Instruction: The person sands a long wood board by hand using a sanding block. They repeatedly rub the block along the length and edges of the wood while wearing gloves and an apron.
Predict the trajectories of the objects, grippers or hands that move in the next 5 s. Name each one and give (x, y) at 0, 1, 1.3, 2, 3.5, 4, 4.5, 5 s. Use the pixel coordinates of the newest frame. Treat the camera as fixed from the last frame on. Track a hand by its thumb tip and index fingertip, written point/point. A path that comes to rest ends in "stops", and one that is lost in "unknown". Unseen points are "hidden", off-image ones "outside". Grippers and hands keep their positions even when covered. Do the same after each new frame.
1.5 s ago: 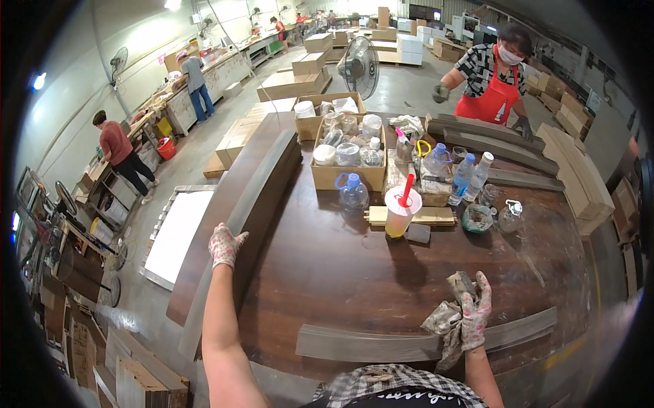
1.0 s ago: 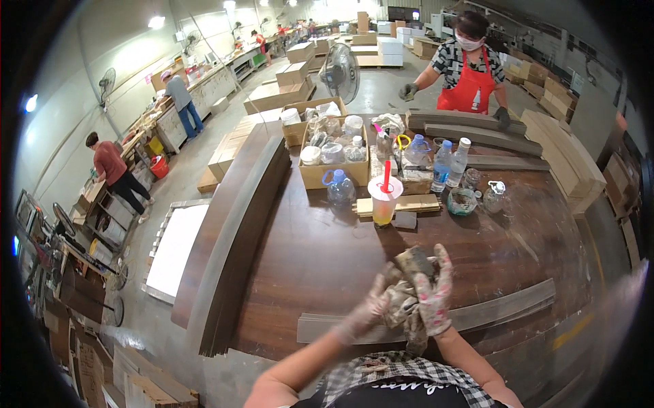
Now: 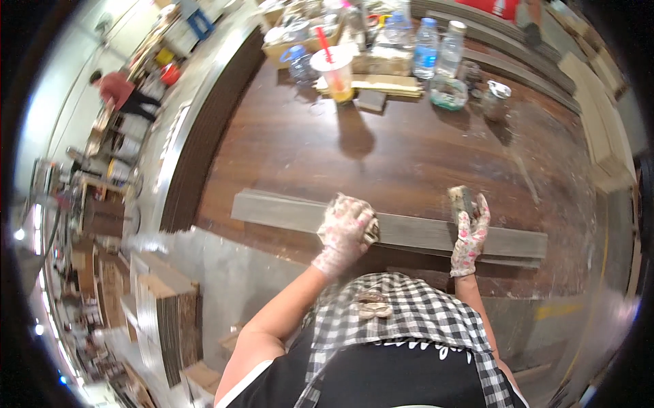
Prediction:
sanding block: (461, 202) (457, 191) (455, 193) (447, 183) (234, 194) (292, 193) (252, 186) (366, 186)
dirty rag: (360, 222) (285, 199) (289, 203) (207, 214) (272, 234) (269, 235) (277, 231) (282, 229)
long gray wood board: (399, 230) (375, 220) (376, 220) (356, 204) (351, 215) (362, 219) (349, 215) (367, 207)
left hand: (368, 223)/(370, 215) (309, 236)/(318, 196) (305, 214)/(305, 189) (211, 201)/(210, 211) (304, 243)/(307, 225) (305, 245)/(307, 229) (319, 243)/(313, 222) (326, 238)/(319, 218)
right hand: (461, 214)/(480, 196) (459, 195)/(472, 177) (460, 201)/(475, 183) (445, 186)/(455, 169) (241, 200)/(230, 189) (302, 204)/(291, 182) (260, 187)/(248, 173) (373, 193)/(366, 173)

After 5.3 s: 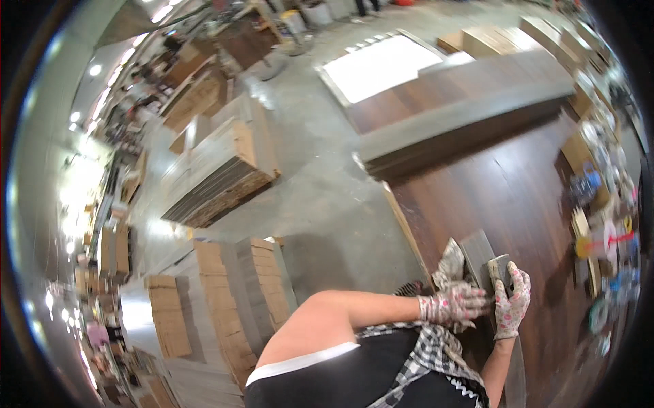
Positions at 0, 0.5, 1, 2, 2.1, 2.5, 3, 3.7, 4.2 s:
sanding block: (500, 273) (503, 296) (526, 357) outside outside (528, 387) outside (525, 349) (526, 359)
dirty rag: (451, 273) (445, 266) (474, 317) (494, 354) (492, 354) (489, 352) (492, 354) (473, 324) (468, 320)
long gray wood board: (506, 337) (507, 345) (508, 353) (506, 385) (505, 384) (505, 376) (508, 384) (506, 354) (504, 345)
left hand: (470, 321)/(486, 312) (455, 316)/(476, 305) (478, 337)/(500, 333) (491, 355)/(503, 357) (490, 355)/(502, 354) (485, 358)/(502, 356) (488, 357)/(504, 358) (475, 355)/(490, 351) (474, 354)/(484, 352)
right hand: (500, 284)/(511, 266) (499, 306)/(514, 294) (523, 360)/(531, 359) outside outside (523, 394)/(534, 385) outside (519, 358)/(532, 348) (519, 372)/(534, 361)

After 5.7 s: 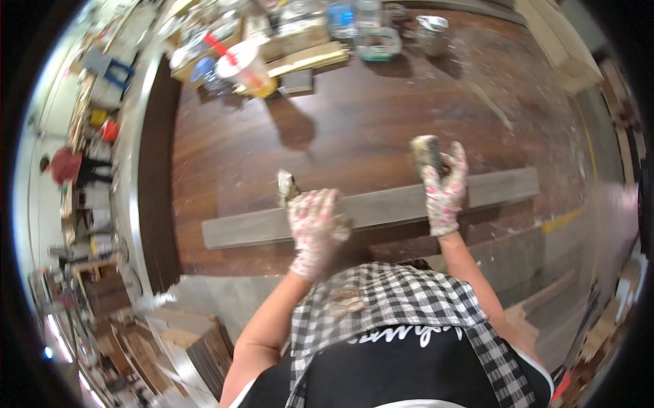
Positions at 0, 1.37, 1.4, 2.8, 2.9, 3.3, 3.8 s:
sanding block: (427, 155) (548, 160) (549, 161) (536, 197) (513, 204) (498, 204) (385, 231)
dirty rag: (305, 206) (393, 167) (370, 174) (355, 201) (354, 201) (348, 198) (299, 209)
long gray wood board: (378, 207) (446, 194) (442, 195) (432, 190) (434, 190) (422, 192) (396, 204)
left hand: (333, 214)/(330, 190) (401, 196)/(413, 168) (377, 199)/(389, 171) (363, 223)/(370, 183) (363, 223)/(370, 183) (351, 221)/(366, 182) (308, 213)/(306, 199)
right hand: (423, 167)/(452, 143) (552, 172)/(559, 172) (552, 172)/(559, 171) (526, 204)/(548, 194) (499, 212)/(526, 198) (485, 214)/(512, 198) (392, 243)/(413, 214)

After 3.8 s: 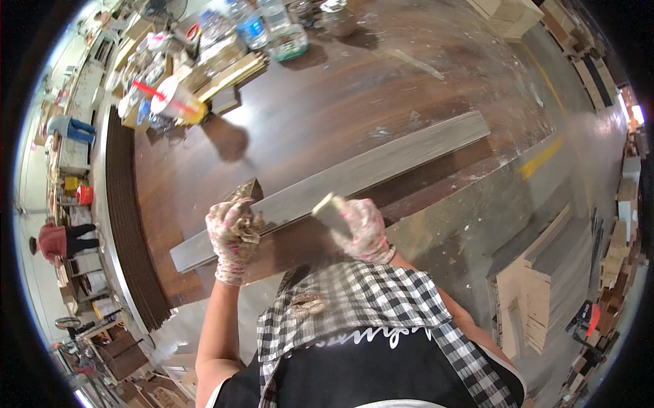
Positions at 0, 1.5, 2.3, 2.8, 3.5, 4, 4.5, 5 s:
sanding block: (331, 213) (192, 266) (369, 189) (469, 143) (384, 117) (377, 119) (294, 153) (349, 135)
dirty rag: (243, 214) (184, 294) (210, 235) (236, 225) (221, 236) (219, 238) (299, 181) (359, 165)
long gray wood board: (332, 184) (238, 229) (273, 212) (342, 183) (310, 197) (311, 196) (305, 198) (330, 186)
left hand: (254, 216)/(246, 202) (182, 295)/(180, 292) (219, 238)/(211, 228) (248, 220)/(239, 209) (232, 236)/(217, 224) (239, 230)/(215, 217) (334, 188)/(296, 150) (276, 201)/(272, 192)
right hand: (344, 224)/(353, 188) (208, 272)/(189, 264) (360, 197)/(371, 180) (466, 147)/(479, 133) (383, 126)/(398, 103) (381, 127)/(397, 104) (308, 168)/(326, 130) (353, 145)/(371, 112)

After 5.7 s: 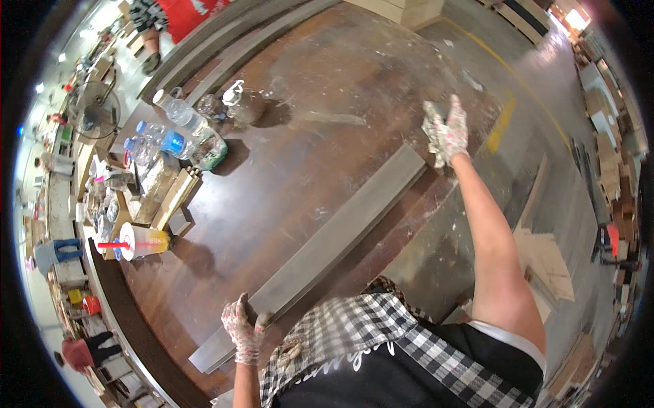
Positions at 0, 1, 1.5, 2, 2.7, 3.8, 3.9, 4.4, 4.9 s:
sanding block: (435, 112) (316, 211) (345, 199) (355, 206) (450, 97) (197, 348) (197, 350) (191, 358) (208, 340)
dirty rag: (436, 138) (328, 246) (341, 234) (364, 260) (445, 144) (269, 329) stops
long gray wood board: (322, 252) (286, 243) (279, 229) (309, 264) (314, 259) (259, 307) (257, 311) (259, 315) (257, 309)
left hand: (264, 309)/(245, 293) (261, 284)/(247, 257) (260, 268)/(239, 244) (293, 311)/(269, 281) (289, 308)/(270, 276) (288, 337)/(279, 328) stops
right hand: (431, 111)/(452, 97) (317, 226)/(327, 186) (349, 211)/(369, 173) (357, 223)/(384, 181) (440, 100)/(457, 87) (206, 346)/(193, 340) (203, 348)/(189, 343) (199, 359)/(187, 356) (216, 338)/(200, 333)

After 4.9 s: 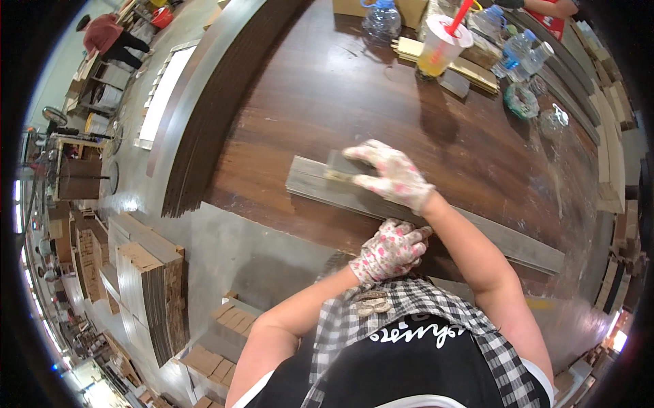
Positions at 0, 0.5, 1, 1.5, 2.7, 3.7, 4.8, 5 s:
sanding block: (345, 168) (391, 181) (482, 216) (510, 231) (555, 267) (493, 251) (262, 186) (277, 179)
dirty rag: (404, 237) (405, 248) (423, 253) (408, 251) (391, 250) (394, 248) (305, 273) (307, 273)
long gray wood board: (429, 212) (443, 222) (462, 228) (471, 234) (474, 229) (469, 226) (435, 212) (435, 212)
left hand: (416, 260)/(423, 246) (405, 257)/(415, 247) (432, 252)/(447, 223) (421, 238)/(431, 197) (398, 226)/(421, 191) (398, 220)/(431, 188) (310, 273)/(313, 254) (313, 269)/(314, 254)
right hand: (358, 179)/(350, 153) (396, 197)/(396, 171) (485, 232)/(490, 209) (510, 243)/(514, 224) (551, 278)/(562, 263) (481, 263)/(506, 248) (270, 201)/(262, 170) (285, 197)/(272, 175)

